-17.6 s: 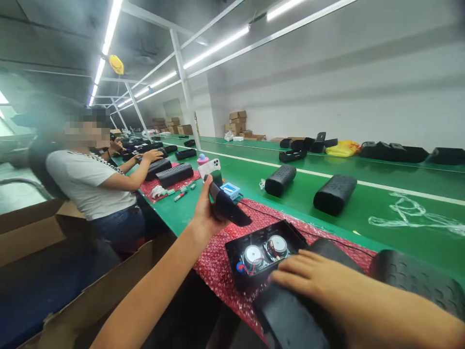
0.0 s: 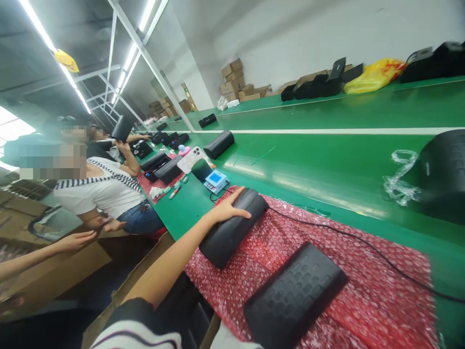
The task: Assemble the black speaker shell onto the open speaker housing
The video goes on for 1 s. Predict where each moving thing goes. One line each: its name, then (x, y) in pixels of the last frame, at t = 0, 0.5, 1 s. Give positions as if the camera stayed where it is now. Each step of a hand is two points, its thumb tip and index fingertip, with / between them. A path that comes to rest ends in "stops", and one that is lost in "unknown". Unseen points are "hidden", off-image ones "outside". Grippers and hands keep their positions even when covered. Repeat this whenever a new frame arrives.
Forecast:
black textured speaker shell: (234, 226) (183, 246) (183, 246)
black textured speaker shell: (295, 296) (289, 264) (283, 233)
left hand: (250, 216)/(244, 187) (297, 254)/(278, 203) (268, 297)/(255, 208)

